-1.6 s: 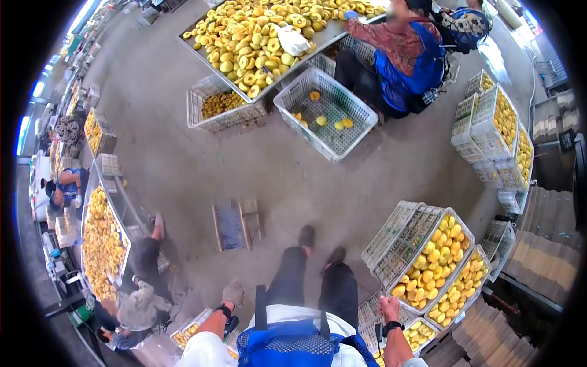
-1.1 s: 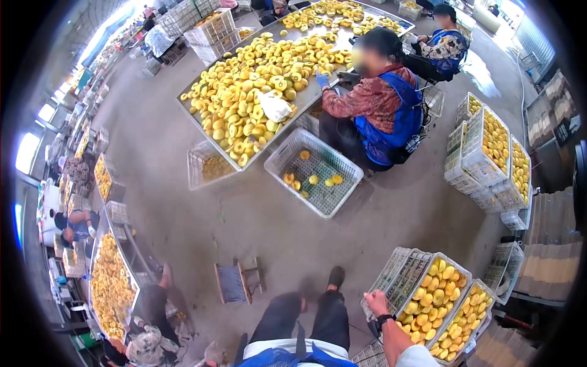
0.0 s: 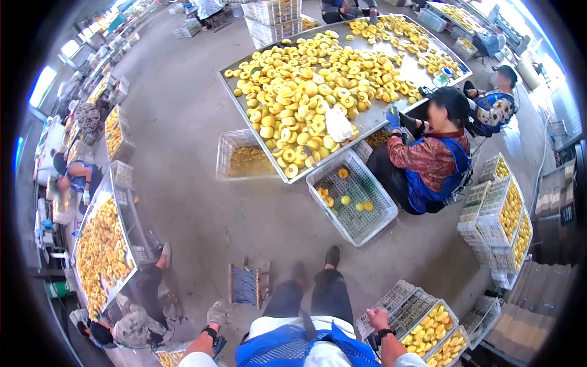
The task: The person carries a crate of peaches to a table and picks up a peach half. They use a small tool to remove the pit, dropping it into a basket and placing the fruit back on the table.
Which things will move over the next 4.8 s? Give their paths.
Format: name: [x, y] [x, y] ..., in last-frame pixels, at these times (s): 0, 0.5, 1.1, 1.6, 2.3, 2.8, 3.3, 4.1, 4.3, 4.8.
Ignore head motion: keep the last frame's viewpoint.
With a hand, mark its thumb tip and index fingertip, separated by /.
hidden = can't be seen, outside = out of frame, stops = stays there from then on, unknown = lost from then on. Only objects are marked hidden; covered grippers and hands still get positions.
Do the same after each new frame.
left hand: [224, 310]/[221, 301] [235, 341]/[230, 331] [218, 293]/[215, 285] [194, 262]/[194, 259] [205, 301]/[205, 299] [162, 230]/[171, 234] [155, 209]/[161, 209] unknown
right hand: [368, 307]/[370, 312] [377, 244]/[380, 248] [365, 248]/[373, 253] [328, 233]/[334, 237] [321, 173]/[328, 177] [298, 204]/[305, 207] [269, 186]/[273, 192] unknown

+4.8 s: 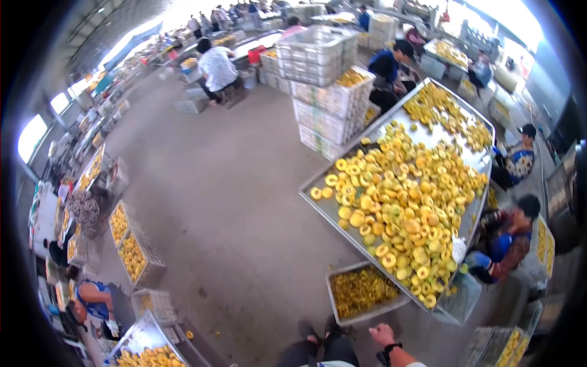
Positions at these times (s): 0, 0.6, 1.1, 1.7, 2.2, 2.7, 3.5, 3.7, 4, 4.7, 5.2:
pile of peach halves: [404, 202] [404, 202] [404, 202] [404, 202] [404, 202] [404, 202] [404, 202] [404, 202] [404, 202] [404, 202] [403, 220]
left hand: [233, 363]/outside [220, 346]/[222, 349] [203, 290]/[200, 280] [263, 230]/[264, 221] [280, 214]/[280, 208] [316, 185]/[316, 181] [346, 190]/[344, 184] [355, 198]/[354, 194] [365, 197]/[363, 198] [374, 199]/[375, 200] [401, 198]/[398, 198]
right hand: [370, 328]/[375, 330] [367, 316]/[373, 320] [337, 308]/[342, 312] [358, 285]/[360, 291] [379, 249]/[379, 254] [353, 223]/[353, 230] [357, 219]/[343, 214] [364, 218]/[351, 213] [368, 223]/[358, 214] [374, 221]/[369, 213] [401, 212]/[394, 208]

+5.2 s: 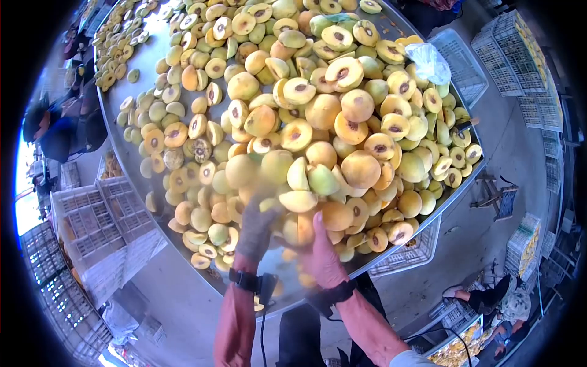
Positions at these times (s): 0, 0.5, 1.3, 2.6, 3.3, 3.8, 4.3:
pile of peach halves: [307, 142] [324, 111] [314, 88] [309, 118] [235, 171] [206, 186] [209, 182]
left hand: [281, 207]/[271, 184] [304, 149]/[281, 121] [325, 149]/[285, 106] [290, 121]/[273, 89] [211, 262]/[192, 259] [209, 254]/[188, 253] [252, 234]/[229, 226]
right hand: [318, 213]/[296, 209] [341, 152]/[316, 154] [345, 179]/[365, 133] [355, 72]/[355, 38] [228, 219]/[212, 206] [178, 234]/[174, 231] [222, 211]/[220, 208]

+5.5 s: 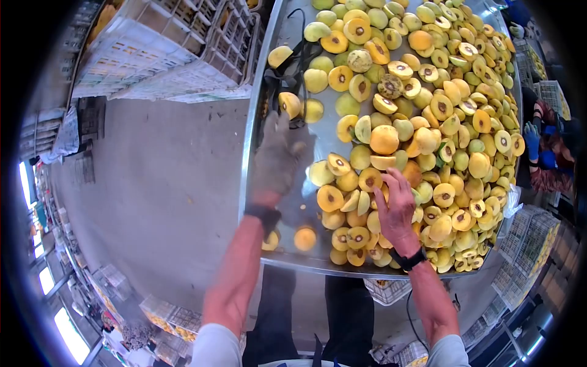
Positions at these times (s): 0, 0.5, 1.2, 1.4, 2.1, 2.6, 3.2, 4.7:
pile of peach halves: [417, 147] [417, 147] [417, 147] [417, 147] [417, 147] [439, 197] [446, 175] [436, 171]
yellow peach half with pit: [290, 105] [293, 106] [324, 132] [413, 161] hidden hidden hidden hidden
orange peach half with pit: [270, 240] [270, 240] [270, 240] [280, 239] [317, 234] [333, 231] hidden hidden
orange peach half: [305, 239] [305, 239] [305, 239] [311, 240] [333, 245] hidden hidden hidden
left hand: [302, 144]/[288, 112] [296, 110]/[295, 92] [327, 140]/[324, 110] [379, 181]/[374, 145] [330, 240]/[320, 212] [350, 231]/[342, 212] [379, 221]/[370, 192] [459, 248]/[477, 223]
right hand: [379, 189]/[385, 175] [394, 239]/[401, 232] [394, 254]/[401, 248] [381, 257]/[388, 250] [343, 265]/[331, 270] [377, 254]/[360, 257] [410, 241]/[395, 226] [468, 251]/[460, 249]

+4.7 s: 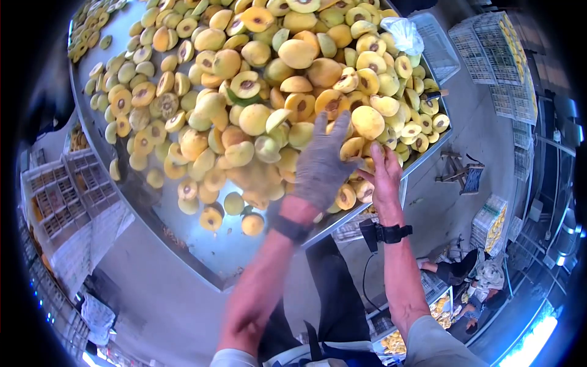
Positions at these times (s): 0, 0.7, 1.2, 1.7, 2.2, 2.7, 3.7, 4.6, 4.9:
pile of peach halves: [271, 106] [276, 136] [276, 128] [259, 122] [263, 104] [244, 95] [241, 101] [246, 160] [246, 160]
yellow peach half: hidden hidden hidden hidden hidden hidden [161, 154] [198, 196] [220, 220]
left hand: [349, 158]/[339, 113] [204, 214]/[191, 207] [269, 198]/[262, 188] [211, 202]/[190, 191] [221, 168]/[206, 160] [243, 106]/[226, 90] [207, 91]/[184, 67] [212, 199]/[196, 174] [233, 223]/[217, 199]
right hand: [376, 143]/[379, 142] [269, 235]/[278, 233] [300, 200]/[299, 199] [333, 204]/[348, 190] [331, 200]/[350, 184] [329, 200]/[350, 184] [330, 200]/[349, 184] [324, 216]/[339, 201] [278, 235]/[292, 224]

